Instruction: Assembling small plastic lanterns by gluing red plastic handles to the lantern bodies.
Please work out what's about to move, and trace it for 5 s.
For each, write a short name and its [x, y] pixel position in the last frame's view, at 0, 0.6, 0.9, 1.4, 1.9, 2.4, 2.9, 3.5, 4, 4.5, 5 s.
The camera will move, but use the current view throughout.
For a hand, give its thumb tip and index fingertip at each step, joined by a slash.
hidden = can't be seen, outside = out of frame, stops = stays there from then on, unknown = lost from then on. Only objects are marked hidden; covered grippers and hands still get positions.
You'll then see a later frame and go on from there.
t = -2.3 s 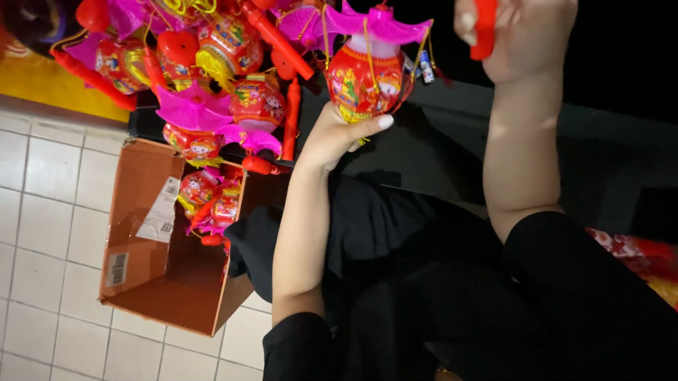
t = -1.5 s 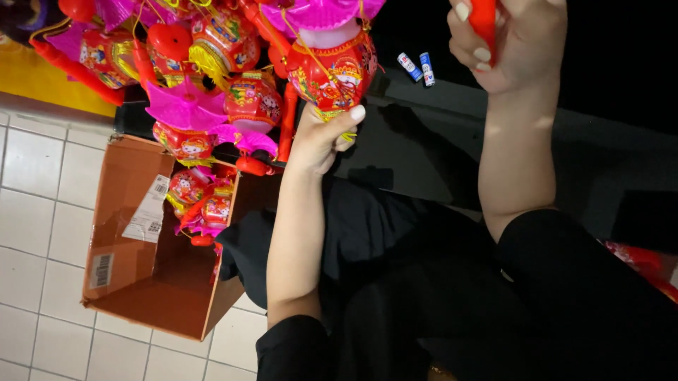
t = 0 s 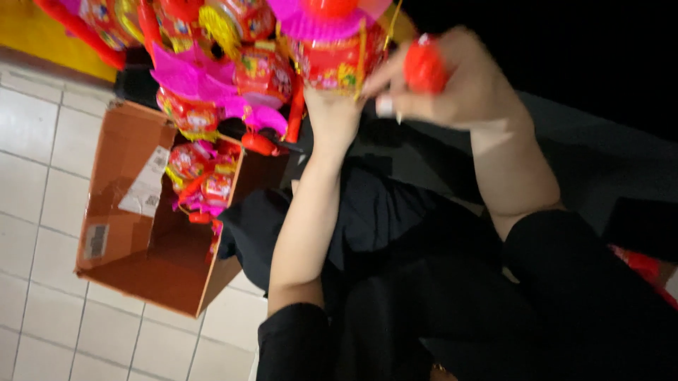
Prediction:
red lantern with pink roof: [334, 48] [329, 50] [327, 50] [371, 57] [348, 56] [338, 64] [353, 58] [316, 47] stops
red plastic handle tube: [426, 66] [452, 16] [446, 45] outside [433, 24] [437, 90] [479, 54] [462, 22] [456, 14] [465, 20] [461, 19]
left hand: [371, 83]/[361, 69] [387, 78]/[368, 49] [383, 78]/[366, 55] [387, 105]/[353, 61] [407, 156]/[368, 165] [437, 74]/[441, 42] [464, 38]/[470, 6] [380, 2]/outside [371, 5]/outside [370, 10]/outside [363, 9]/outside
right hand: [377, 104]/[370, 88] [395, 49]/[403, 47] [408, 91]/[413, 85] outside [435, 22]/[419, 29] [448, 82]/[428, 81] [501, 61]/[478, 61] [486, 47]/[493, 40] [474, 31]/[492, 5] [474, 62]/[506, 3] [486, 53]/outside

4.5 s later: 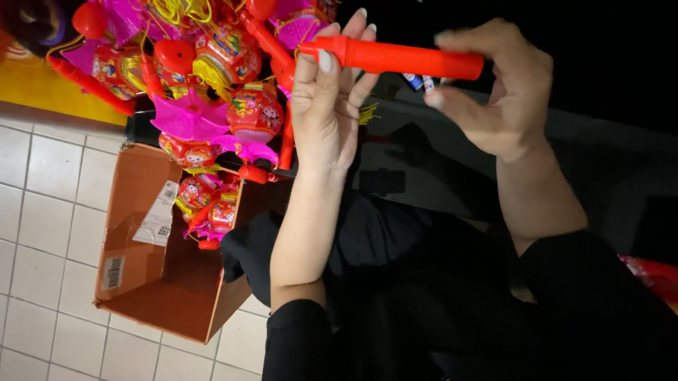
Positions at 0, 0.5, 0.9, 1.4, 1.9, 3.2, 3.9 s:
red plastic handle tube: [413, 59] [408, 60] [406, 60] [434, 43] [359, 61] [415, 77] [411, 67]
left hand: [329, 58]/[336, 29] [321, 58]/[331, 28] [320, 57]/[331, 27] [280, 53]/[305, 36] [359, 61]/[326, 62] [417, 102]/[379, 94] [410, 97]/[370, 90]
right hand: [426, 95]/[447, 43] [431, 89]/[438, 29] [435, 75]/[441, 50] [477, 61]/[486, 40] [414, 55]/[425, 52] unknown

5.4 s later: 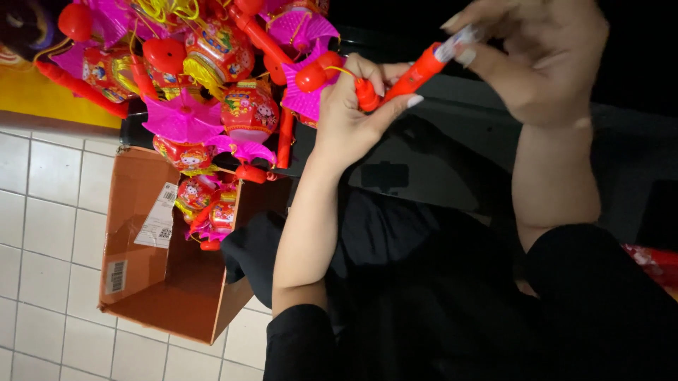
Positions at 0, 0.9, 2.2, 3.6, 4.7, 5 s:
red lantern with pink roof: [305, 97] [305, 97] [305, 97] [305, 97] [341, 42] [339, 46]
red plastic handle tube: [416, 74] [414, 84] [391, 71] [386, 70] [394, 92] [401, 94]
blue and white battery: [456, 44] [405, 57] hidden hidden hidden hidden
left hand: [415, 97]/[376, 91] [356, 51]/[355, 59] [356, 57]/[338, 24] [356, 62]/[336, 27] [373, 79]/[360, 28] [367, 73]/[363, 29]
right hand: [454, 37]/[459, 25] [421, 78]/[405, 54] [386, 82]/[394, 55] [384, 79]/[384, 60] [392, 73]/[374, 104] [391, 79]/[377, 103]

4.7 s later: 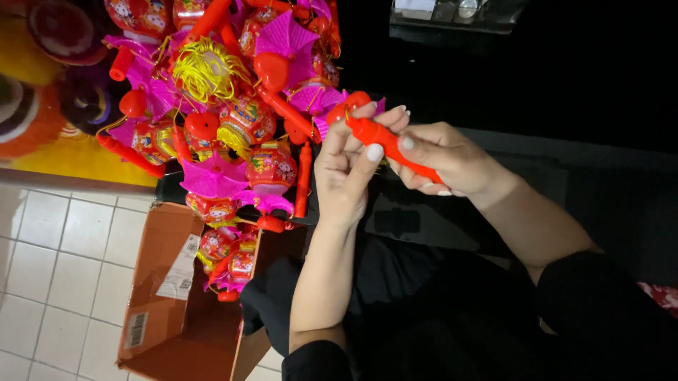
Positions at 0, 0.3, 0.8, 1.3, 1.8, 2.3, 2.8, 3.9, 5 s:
red lantern with pink roof: [355, 114] [351, 116] [358, 145] [395, 113] [388, 143] [355, 127] [344, 136] [375, 148] [360, 126]
red plastic handle tube: [403, 153] [408, 155] [405, 147] [459, 116] [471, 99] [457, 94] [436, 102] [440, 130] [441, 122]
left hand: [384, 145]/[371, 106] [378, 140]/[373, 106] [364, 150]/[351, 117] [349, 167]/[346, 96] [390, 170]/[373, 116] [344, 145]/[333, 102] [339, 152]/[330, 105] [365, 149]/[344, 107] [372, 139]/[325, 90]
right hand: [399, 138]/[386, 163] [399, 143]/[388, 162] [413, 147]/[401, 158] [479, 120]/[448, 142] [490, 86]/[448, 115] [475, 65]/[434, 104] [452, 83]/[422, 124] [441, 99]/[422, 124] [427, 104]/[441, 104]

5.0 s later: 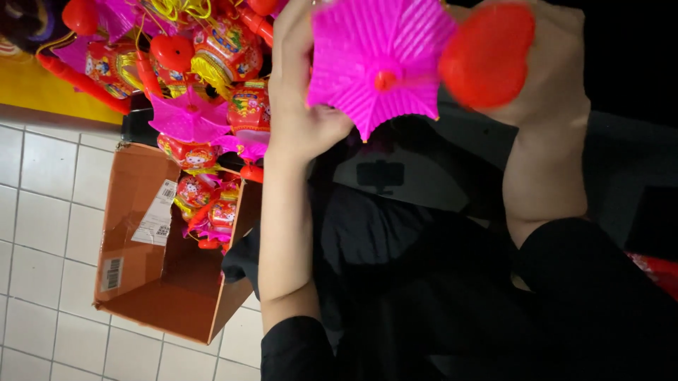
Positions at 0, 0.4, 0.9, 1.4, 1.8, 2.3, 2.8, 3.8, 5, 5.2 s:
red lantern with pink roof: hidden hidden hidden [381, 77] [358, 72] [337, 83] stops
red plastic handle tube: [468, 71] [474, 65] [460, 58] [452, 54] [434, 72] [424, 75] [417, 91] [424, 99] [424, 56] [426, 62]
left hand: [381, 86]/[331, 15] [363, 103]/[336, 122] [384, 131]/[312, 45] [361, 62]/[365, 47] [378, 77]/[328, 65] [436, 83]/[397, 56] [412, 74]/[414, 58] [418, 82]/[419, 53] [355, 50]/[368, 23] [355, 53]/[368, 24]
right hand: [451, 47]/[468, 48] [454, 123]/[473, 88] [470, 82]/[485, 46] outside/[439, 38] [443, 59]/[418, 51] [426, 72]/[420, 73] [417, 82]/[419, 91] [435, 86]/[423, 88] [431, 72]/[452, 57] [432, 97]/[449, 43]

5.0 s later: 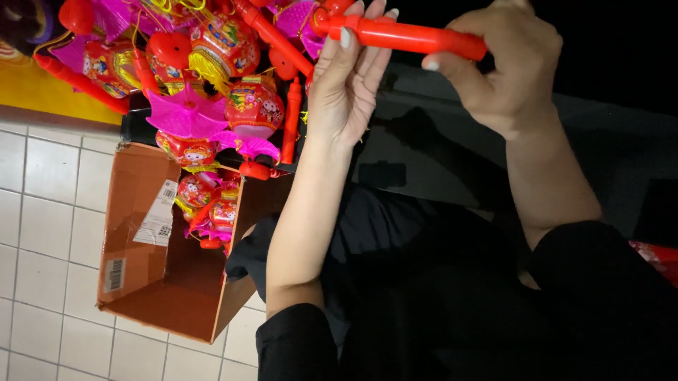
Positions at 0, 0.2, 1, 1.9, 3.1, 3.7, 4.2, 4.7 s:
red plastic handle tube: [418, 39] [420, 46] [421, 48] [420, 86] [487, 46] [395, 92] [423, 25] [456, 27]
blue and white battery: hidden hidden hidden hidden [420, 73] hidden hidden [410, 48]
blue and white battery: hidden hidden hidden [347, 83] [406, 105] [407, 105] [429, 44] [420, 41]
left hand: [347, 36]/[361, 8] [348, 39]/[361, 10] [341, 33]/[369, 12] [343, 32]/[371, 36] [404, 47]/[434, 56] [370, 39]/[408, 30] [368, 39]/[376, 27] [361, 29]/[382, 18]
right hand: [426, 54]/[447, 39] [426, 79]/[443, 22] [430, 51]/[424, 63] [425, 90]/[447, 62] [519, 12]/[510, 0] [390, 97]/[376, 43] [418, 35]/[421, 4] [484, 2]/[489, 4]

